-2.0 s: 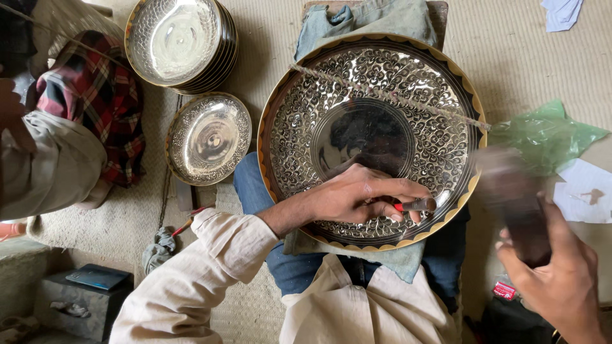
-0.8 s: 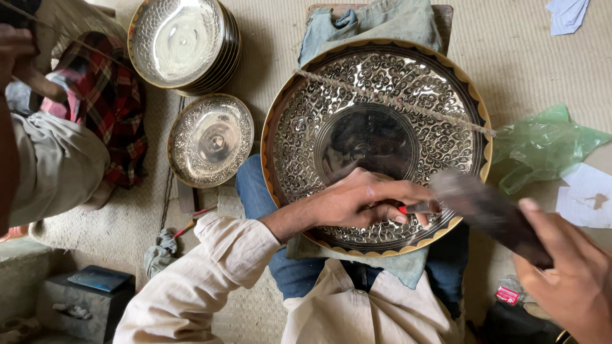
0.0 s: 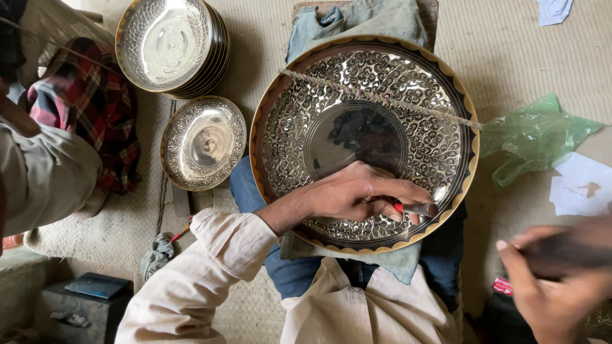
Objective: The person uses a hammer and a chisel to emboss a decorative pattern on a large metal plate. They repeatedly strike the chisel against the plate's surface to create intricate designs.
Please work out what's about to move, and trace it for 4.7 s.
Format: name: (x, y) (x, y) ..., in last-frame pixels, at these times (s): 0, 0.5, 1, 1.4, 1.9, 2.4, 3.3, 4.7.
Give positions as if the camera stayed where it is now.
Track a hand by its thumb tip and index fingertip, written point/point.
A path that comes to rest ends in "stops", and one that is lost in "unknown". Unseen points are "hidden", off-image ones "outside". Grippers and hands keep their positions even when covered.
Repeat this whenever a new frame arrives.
dark wooden mallet stick: (569, 250) (480, 219) (532, 218) (545, 215) (498, 226) (497, 214) (522, 204) (525, 201)
small chisel with red band: (413, 208) (413, 209) (416, 210) (416, 210) (418, 212) (410, 187) (417, 202) (422, 204)
left hand: (392, 213)/(433, 198) (383, 209)/(430, 199) (382, 211)/(432, 199) (392, 213)/(433, 197) (377, 212)/(434, 198) (405, 203)/(427, 173) (400, 211)/(435, 190) (383, 206)/(434, 192)
right hand: (507, 246)/(524, 245) (508, 248)/(535, 222) (515, 250)/(540, 214) (528, 250)/(550, 214) (532, 257)/(548, 223) (487, 249)/(513, 219) (491, 239)/(543, 202) (516, 240)/(550, 190)

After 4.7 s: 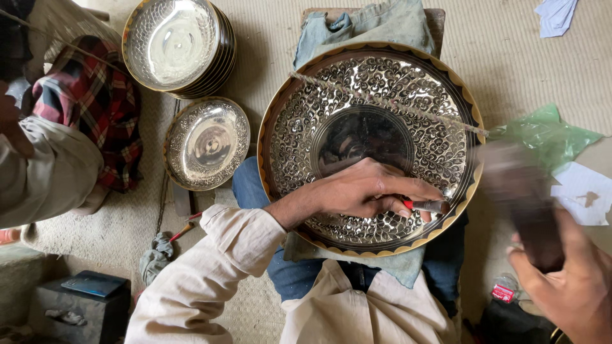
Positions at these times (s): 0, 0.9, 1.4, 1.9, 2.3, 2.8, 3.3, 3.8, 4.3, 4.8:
dark wooden mallet stick: (526, 205) (479, 194) (486, 193) (448, 188) (424, 184) (415, 178) (412, 172) (411, 173) (414, 174) (415, 168)
small chisel with red band: (426, 205) (420, 192) (362, 184) (360, 192) stops
left hand: (387, 207)/(439, 194) (410, 206)/(436, 179) (374, 198)/(361, 175) (368, 201)/(360, 180) (372, 202)/(370, 190) (374, 203)/(369, 194) (372, 203)/(369, 189) (371, 203)/(369, 188) (368, 204)/(371, 189) (371, 201)/(363, 189)
right hand: (516, 243)/(551, 195) (512, 243)/(532, 212) (487, 224)/(528, 183) (496, 216)/(491, 166) (494, 211)/(464, 161) (504, 179)/(434, 159) (506, 201)/(446, 149) (505, 194)/(441, 151) (507, 192)/(442, 148) (499, 180)/(440, 144)

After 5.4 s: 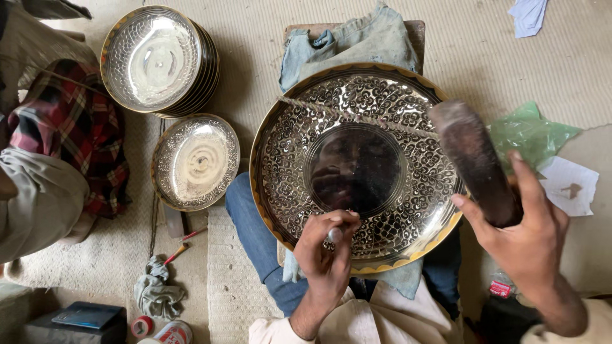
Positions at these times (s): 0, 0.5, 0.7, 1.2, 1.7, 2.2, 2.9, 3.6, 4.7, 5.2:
dark wooden mallet stick: (476, 164) (491, 199) (494, 233) (472, 200) (415, 197) (412, 200) (412, 193) (407, 195) (414, 208) (430, 191)
small chisel with red band: (334, 237) (311, 213) (337, 207) (341, 216) (344, 217) (344, 218) (345, 214) (345, 217) (351, 216) (353, 215)
left hand: (345, 223)/(338, 217) (324, 202)/(322, 193) (349, 220)/(337, 200) (351, 230)/(337, 201) (352, 232)/(343, 200) (353, 230)/(340, 198) (355, 229)/(343, 199) (355, 229)/(343, 199) (354, 228)/(350, 203) (353, 229)/(353, 200)
right hand: (461, 199)/(515, 154) (433, 234)/(462, 219) (437, 236)/(458, 231) (466, 253)/(491, 208) (471, 234)/(447, 181) (480, 226)/(409, 179) (483, 226)/(426, 168) (483, 224)/(411, 175) (491, 252)/(440, 199) (476, 246)/(454, 165)

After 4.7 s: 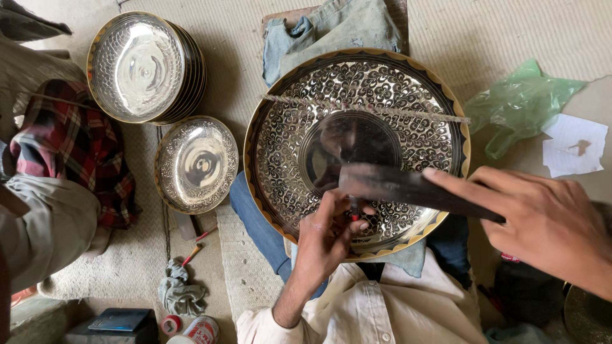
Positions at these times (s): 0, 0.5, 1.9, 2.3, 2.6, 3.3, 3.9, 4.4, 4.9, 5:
dark wooden mallet stick: (419, 191) (433, 173) (425, 176) (419, 190) (453, 159) (425, 184) (421, 189) (430, 175) (422, 171) (415, 191)
right hand: (502, 226)/(445, 178) (486, 223)/(455, 143) (488, 215)/(445, 158) (504, 225)/(442, 176) (493, 191)/(492, 137) (475, 223)/(444, 165) (497, 226)/(446, 174) (476, 219)/(450, 151) (469, 213)/(443, 151) (493, 221)/(433, 173)

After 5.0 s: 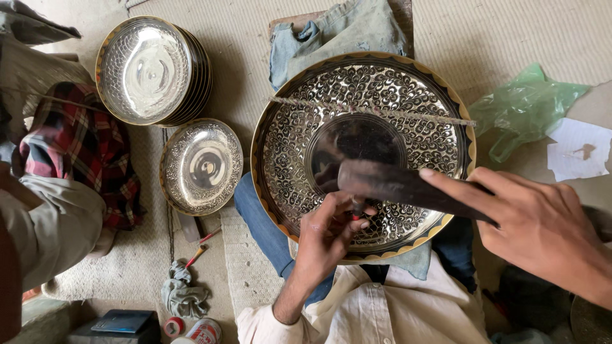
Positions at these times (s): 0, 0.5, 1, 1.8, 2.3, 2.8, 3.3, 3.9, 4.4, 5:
dark wooden mallet stick: (419, 190) (430, 179) (428, 188) (426, 190) (435, 175) (432, 197) (449, 186) (445, 184) (443, 184) (545, 220)
small chisel with red band: (358, 209) (360, 207) (359, 206) (360, 208) (359, 208) (363, 210) (364, 210) (364, 210) (363, 209) (370, 204)
left hand: (357, 220)/(359, 197) (361, 222)/(358, 192) (361, 221)/(359, 192) (352, 223)/(359, 192) (355, 223)/(359, 194) (362, 228)/(366, 198) (364, 227)/(367, 197) (364, 228)/(367, 199) (362, 227)/(364, 198) (364, 217)/(378, 189)
right hand: (497, 220)/(437, 172) (479, 224)/(446, 154) (497, 229)/(448, 170) (499, 222)/(442, 173) (481, 213)/(453, 148) (496, 245)/(465, 189) (479, 231)/(471, 155) (480, 226)/(464, 157) (486, 224)/(463, 164) (470, 230)/(510, 208)

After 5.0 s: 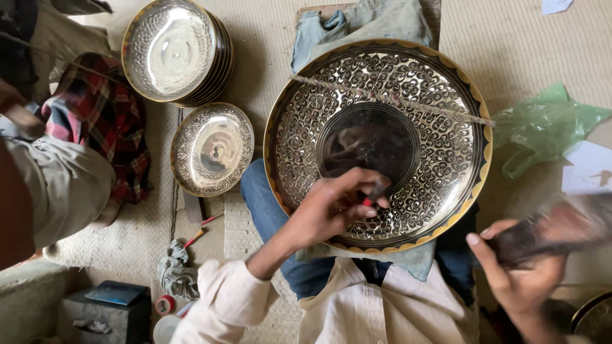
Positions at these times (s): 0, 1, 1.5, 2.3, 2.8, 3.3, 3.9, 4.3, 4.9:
dark wooden mallet stick: (550, 232) (499, 260) (497, 231) (504, 231) (472, 236) (476, 235) (531, 241) (462, 216) (457, 212)
small chisel with red band: (374, 196) (401, 233) (404, 223) (404, 225) (404, 227) (404, 222) (400, 221) (400, 215) (400, 216)
left hand: (366, 208)/(384, 182) (378, 241)/(414, 225) (374, 226)/(419, 214) (370, 228)/(420, 215) (364, 230)/(419, 219) (364, 228)/(414, 214) (376, 229)/(414, 212) (366, 225)/(409, 206) (375, 225)/(413, 198)
right hand: (472, 236)/(516, 218) (476, 270)/(516, 248) (475, 264)/(516, 221) (494, 268)/(519, 214) (505, 271)/(503, 230) (481, 262)/(507, 229) (469, 250)/(499, 240) (483, 255)/(501, 214) (498, 247)/(493, 199)

